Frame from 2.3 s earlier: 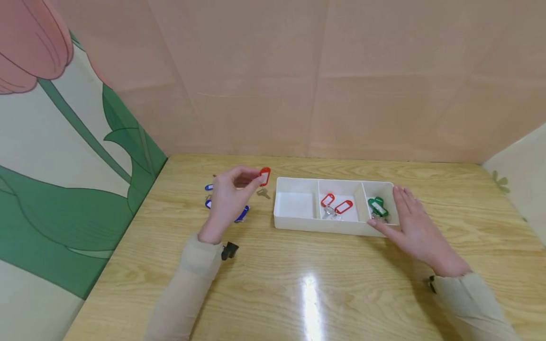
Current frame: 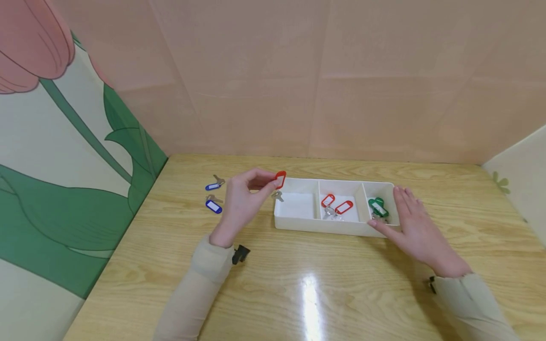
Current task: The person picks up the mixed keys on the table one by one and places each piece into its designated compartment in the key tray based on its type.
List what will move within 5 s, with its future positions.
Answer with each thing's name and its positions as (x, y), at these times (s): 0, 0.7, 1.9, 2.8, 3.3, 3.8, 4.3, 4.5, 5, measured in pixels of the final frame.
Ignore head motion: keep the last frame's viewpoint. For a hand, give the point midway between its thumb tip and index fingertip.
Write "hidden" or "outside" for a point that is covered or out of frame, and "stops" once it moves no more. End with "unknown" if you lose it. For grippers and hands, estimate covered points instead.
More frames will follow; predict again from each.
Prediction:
key with red tag: (280, 183) (281, 182) (295, 184) (315, 188) (332, 183) (344, 175) stops
left hand: (288, 180) (289, 180) (303, 182) (324, 186) (342, 182) (354, 175) (355, 167) stops

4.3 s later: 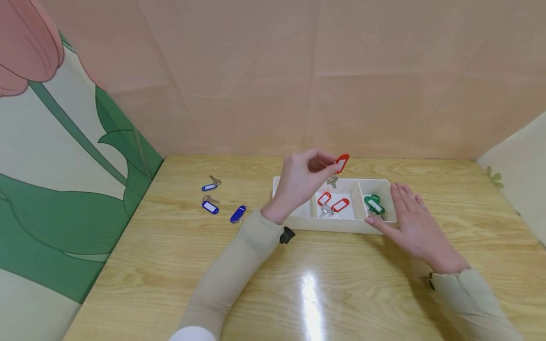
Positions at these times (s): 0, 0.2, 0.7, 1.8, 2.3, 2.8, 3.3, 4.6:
key with red tag: (340, 167) (340, 165) (341, 169) (349, 185) (348, 195) (342, 198) stops
left hand: (350, 165) (351, 163) (351, 166) (359, 181) (361, 179) (355, 177) (348, 176) (324, 179)

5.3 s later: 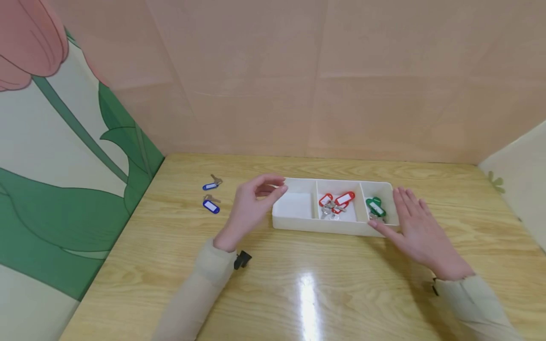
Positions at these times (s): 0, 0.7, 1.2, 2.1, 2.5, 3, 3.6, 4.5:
left hand: (296, 184) (274, 188) (257, 191) (251, 200) (252, 201) (255, 201) (259, 201) (259, 206)

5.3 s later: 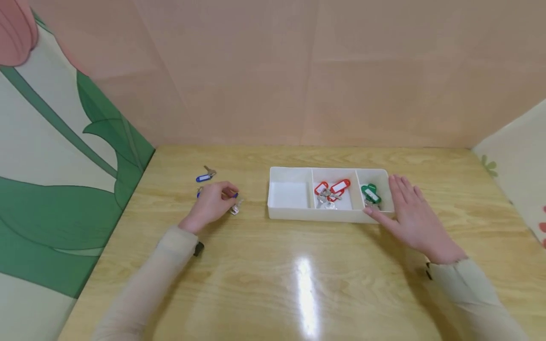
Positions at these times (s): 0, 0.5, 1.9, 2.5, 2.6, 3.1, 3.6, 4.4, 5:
key with blue tag: (234, 200) (232, 201) (247, 170) (267, 170) (270, 172) (281, 174) (285, 179) stops
left hand: (247, 196) (244, 197) (255, 167) (276, 167) (279, 168) (289, 171) stops

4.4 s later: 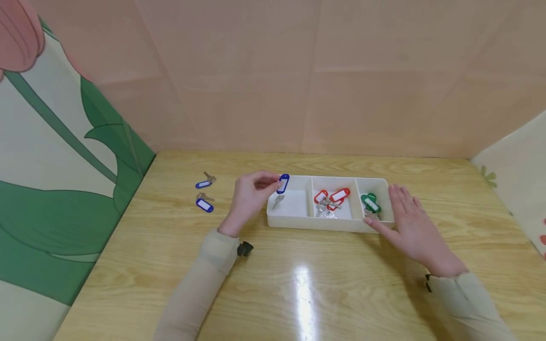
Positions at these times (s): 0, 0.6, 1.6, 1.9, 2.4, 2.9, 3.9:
key with blue tag: (282, 187) (283, 187) (285, 199) stops
left hand: (291, 181) (292, 180) (281, 174) (276, 177) (268, 180) (255, 183) (230, 190)

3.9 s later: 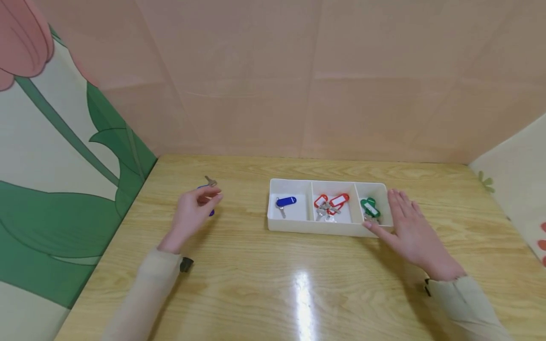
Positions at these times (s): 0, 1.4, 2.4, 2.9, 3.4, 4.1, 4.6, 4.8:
key with blue tag: (211, 212) (207, 210) (210, 213) (218, 216) (222, 216) (225, 210) (228, 204) (228, 201)
left hand: (231, 193) (215, 205) (218, 210) (226, 216) (230, 214) (234, 208) (235, 202) (235, 199)

